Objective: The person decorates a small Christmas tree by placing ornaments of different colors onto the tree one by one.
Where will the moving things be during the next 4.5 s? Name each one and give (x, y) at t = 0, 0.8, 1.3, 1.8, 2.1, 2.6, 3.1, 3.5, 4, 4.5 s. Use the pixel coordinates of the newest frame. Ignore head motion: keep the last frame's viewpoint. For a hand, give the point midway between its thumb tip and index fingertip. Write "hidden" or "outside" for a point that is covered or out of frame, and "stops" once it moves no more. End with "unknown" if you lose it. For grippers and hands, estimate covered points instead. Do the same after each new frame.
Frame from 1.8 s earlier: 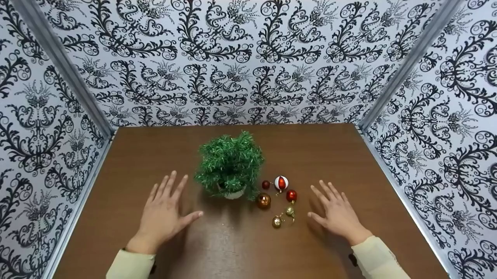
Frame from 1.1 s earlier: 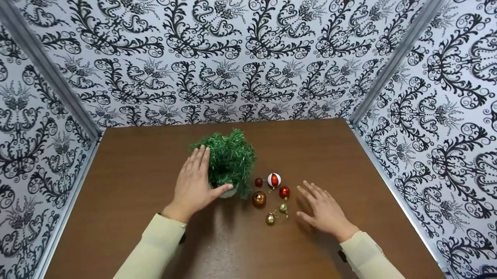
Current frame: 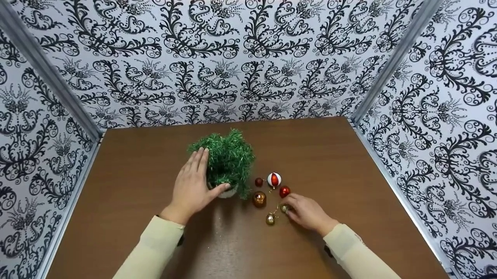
small textured gold ornament: (284, 208) (270, 196) (252, 192) (243, 190) (240, 188) (235, 189) (237, 189) (227, 195) stops
right hand: (285, 211) (270, 199) (253, 196) (244, 193) (242, 191) (237, 192) (238, 192) (231, 194) (229, 193) (232, 186)

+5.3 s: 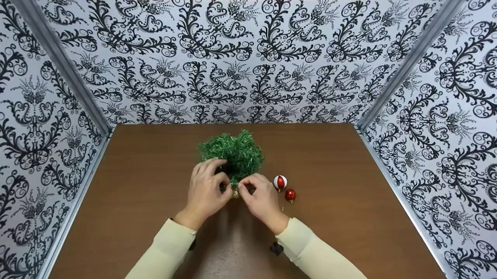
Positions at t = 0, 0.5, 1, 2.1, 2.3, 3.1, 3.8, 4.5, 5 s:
left hand: (228, 187) (228, 182) (229, 184) (235, 172) (234, 172) (229, 170) (220, 169) (215, 169) (215, 167)
right hand: (240, 188) (240, 188) (240, 188) (273, 189) (280, 203) (275, 223) stops

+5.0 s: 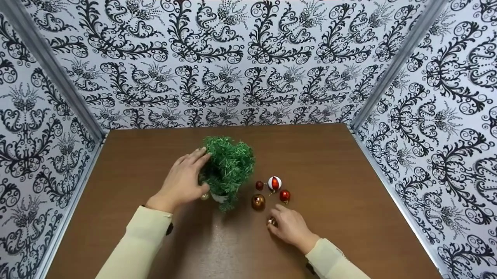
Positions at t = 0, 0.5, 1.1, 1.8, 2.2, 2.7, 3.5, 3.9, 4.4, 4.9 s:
small shiny gold ornament: (271, 222) (272, 216) (260, 200) (241, 195) (235, 194) (236, 196) (225, 201) (228, 203) (230, 200) (235, 197)
left hand: (208, 170) (210, 170) (213, 170) (220, 187) (232, 192) (228, 190) (229, 190) (230, 191) (226, 191) (228, 187)
right hand: (272, 224) (273, 219) (261, 203) (243, 198) (239, 197) (240, 199) (237, 196) (234, 194) (238, 194) (243, 189)

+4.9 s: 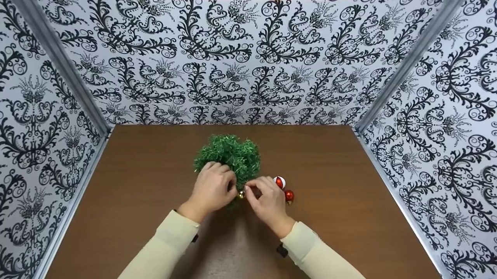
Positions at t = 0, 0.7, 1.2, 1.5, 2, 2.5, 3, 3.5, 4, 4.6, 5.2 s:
left hand: (233, 186) (231, 187) (233, 186) (241, 175) (245, 177) (245, 177) (243, 178) (236, 179) (229, 179) (221, 177) (220, 178)
right hand: (248, 188) (247, 191) (248, 195) (258, 192) (292, 193) (290, 196) stops

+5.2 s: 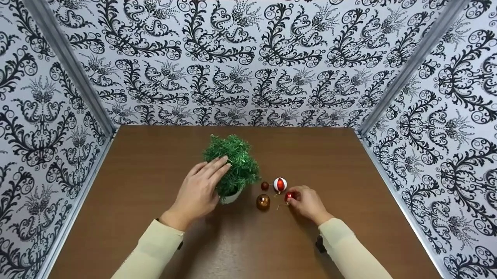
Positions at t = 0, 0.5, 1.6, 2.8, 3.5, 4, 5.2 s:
shiny red ball ornament: (290, 198) (288, 188) (255, 188) (246, 195) (234, 202) (234, 200) (232, 198)
left hand: (222, 178) (223, 178) (226, 180) (230, 189) (231, 189) (233, 187) (233, 180)
right hand: (290, 199) (287, 192) (256, 191) (249, 197) (241, 197) (237, 193) (242, 188)

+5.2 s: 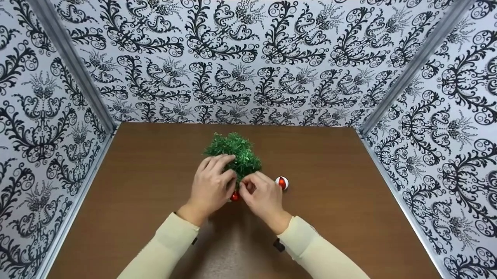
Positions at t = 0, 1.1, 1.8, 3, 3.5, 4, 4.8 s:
left hand: (235, 178) (235, 184) (240, 177) (239, 176) (236, 174) (231, 175) (225, 175)
right hand: (244, 186) (245, 190) (279, 188) (263, 201) stops

